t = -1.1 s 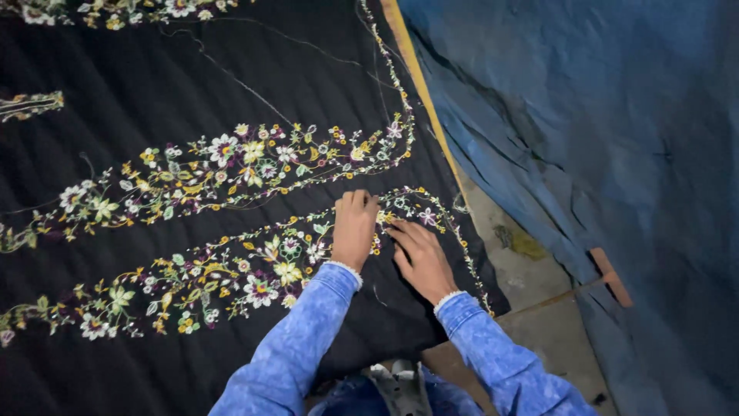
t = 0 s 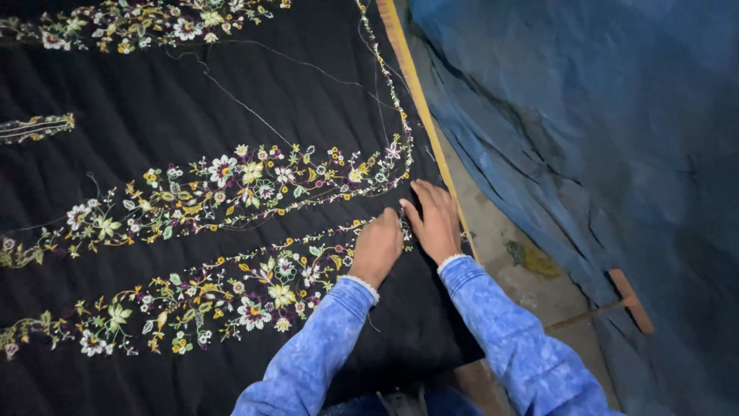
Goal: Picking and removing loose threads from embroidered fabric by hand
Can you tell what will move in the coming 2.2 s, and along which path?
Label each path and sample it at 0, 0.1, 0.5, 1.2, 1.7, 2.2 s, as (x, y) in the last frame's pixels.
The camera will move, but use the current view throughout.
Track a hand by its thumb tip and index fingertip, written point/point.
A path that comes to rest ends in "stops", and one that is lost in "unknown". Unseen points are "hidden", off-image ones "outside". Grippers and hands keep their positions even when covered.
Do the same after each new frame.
long thin pale loose thread: (376, 168) (376, 168) (376, 168) (376, 188) (382, 168) (381, 174)
left hand: (398, 228)/(392, 225) (400, 226)/(392, 226) (399, 229)/(393, 236) (348, 224)/(334, 229) (360, 244)/(356, 255) (383, 272)/(376, 289)
right hand: (402, 202)/(410, 183) (395, 202)/(412, 185) (390, 202)/(403, 206) (390, 205)/(400, 197) (357, 217)/(362, 190) (362, 219)/(364, 192)

